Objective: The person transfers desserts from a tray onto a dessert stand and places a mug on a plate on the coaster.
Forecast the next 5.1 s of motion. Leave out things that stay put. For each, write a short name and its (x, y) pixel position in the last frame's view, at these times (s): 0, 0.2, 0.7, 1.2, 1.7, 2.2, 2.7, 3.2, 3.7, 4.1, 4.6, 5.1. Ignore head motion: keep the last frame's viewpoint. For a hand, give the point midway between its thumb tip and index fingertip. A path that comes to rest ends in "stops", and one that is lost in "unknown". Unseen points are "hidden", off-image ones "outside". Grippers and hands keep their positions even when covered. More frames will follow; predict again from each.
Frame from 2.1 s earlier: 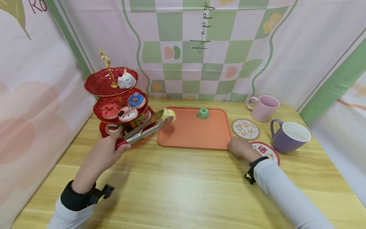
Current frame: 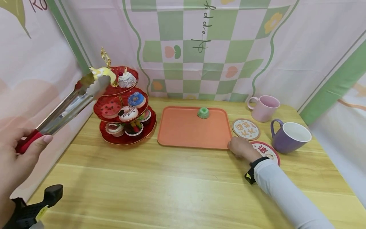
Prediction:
metal tongs with red handle: (64, 111) (58, 109) (61, 105) (62, 107) (60, 107) (79, 114) (104, 117) (125, 120) (142, 127) (152, 129) (166, 126) (177, 123)
yellow cake: (104, 76) (96, 75) (95, 74) (101, 83) stops
left hand: (51, 136) (44, 135) (43, 128) (43, 129) (43, 131) (61, 137) (88, 139) (109, 138) (128, 140) (139, 142) (154, 138) (167, 134)

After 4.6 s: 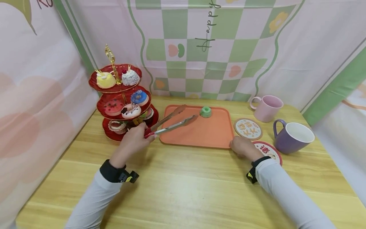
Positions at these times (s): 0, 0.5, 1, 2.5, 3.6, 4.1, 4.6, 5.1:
metal tongs with red handle: (169, 124) (180, 122) (186, 120) (187, 120) (160, 129) (149, 130) (134, 124) (115, 119)
green ring cake: (206, 112) (206, 112) (206, 112) (204, 113) (186, 116) (178, 114) (166, 102) (151, 93)
left hand: (157, 136) (170, 132) (177, 131) (178, 130) (151, 139) (138, 141) (121, 139) (101, 141)

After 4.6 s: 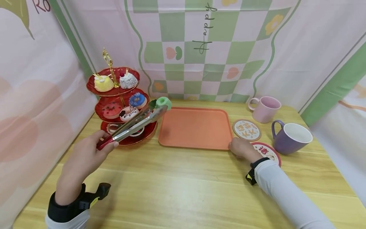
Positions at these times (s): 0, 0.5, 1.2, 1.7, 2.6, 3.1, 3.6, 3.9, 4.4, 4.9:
metal tongs with red handle: (132, 127) (113, 122) (92, 125) (70, 124) (69, 121) (87, 116) (115, 124) (129, 125) (145, 129) (156, 132)
green ring cake: (164, 104) (148, 95) (132, 88) (113, 82) (114, 88) stops
left hand: (119, 142) (99, 144) (76, 149) (53, 148) (52, 144) (72, 139) (103, 143) (117, 143) (132, 145) (144, 147)

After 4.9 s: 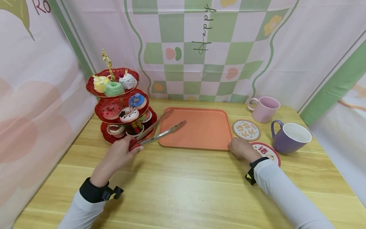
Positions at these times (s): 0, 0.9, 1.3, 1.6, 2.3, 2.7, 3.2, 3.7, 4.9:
metal tongs with red handle: (156, 132) (177, 129) (182, 127) (185, 127) (188, 127) (188, 127) (188, 128) (185, 128) (181, 128)
left hand: (144, 147) (166, 140) (172, 138) (175, 137) (177, 137) (178, 137) (178, 138) (177, 136) (183, 170)
right hand: (238, 149) (238, 149) (237, 148) (238, 149) (237, 148) (238, 149) (237, 148) (242, 149) (274, 159)

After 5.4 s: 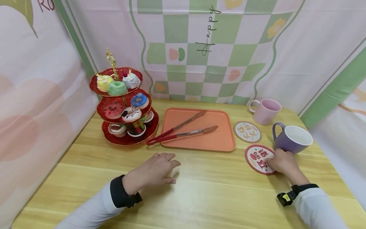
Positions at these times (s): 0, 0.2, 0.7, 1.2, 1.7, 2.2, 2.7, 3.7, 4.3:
red-rimmed round coaster: (261, 159) (261, 159) (261, 159) (257, 156) (234, 160) (215, 162) (200, 167) (175, 167) (138, 167)
left hand: (184, 174) (183, 174) (182, 174) (182, 166) (186, 163) (193, 160) (198, 162) (174, 160) (138, 160)
right hand: (278, 161) (281, 158) (280, 155) (273, 153) (251, 155) (232, 159) (216, 163) (218, 171) (232, 172)

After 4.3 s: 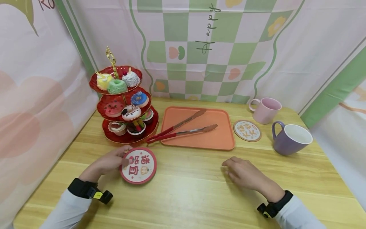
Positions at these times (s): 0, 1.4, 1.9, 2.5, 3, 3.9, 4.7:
red-rimmed round coaster: (138, 165) (103, 163) stops
left hand: (138, 159) (99, 158) (105, 156) (129, 154) (144, 160) (162, 174) (162, 177)
right hand: (231, 170) (235, 170) (237, 167) (251, 155) (276, 145) (306, 138) (303, 137)

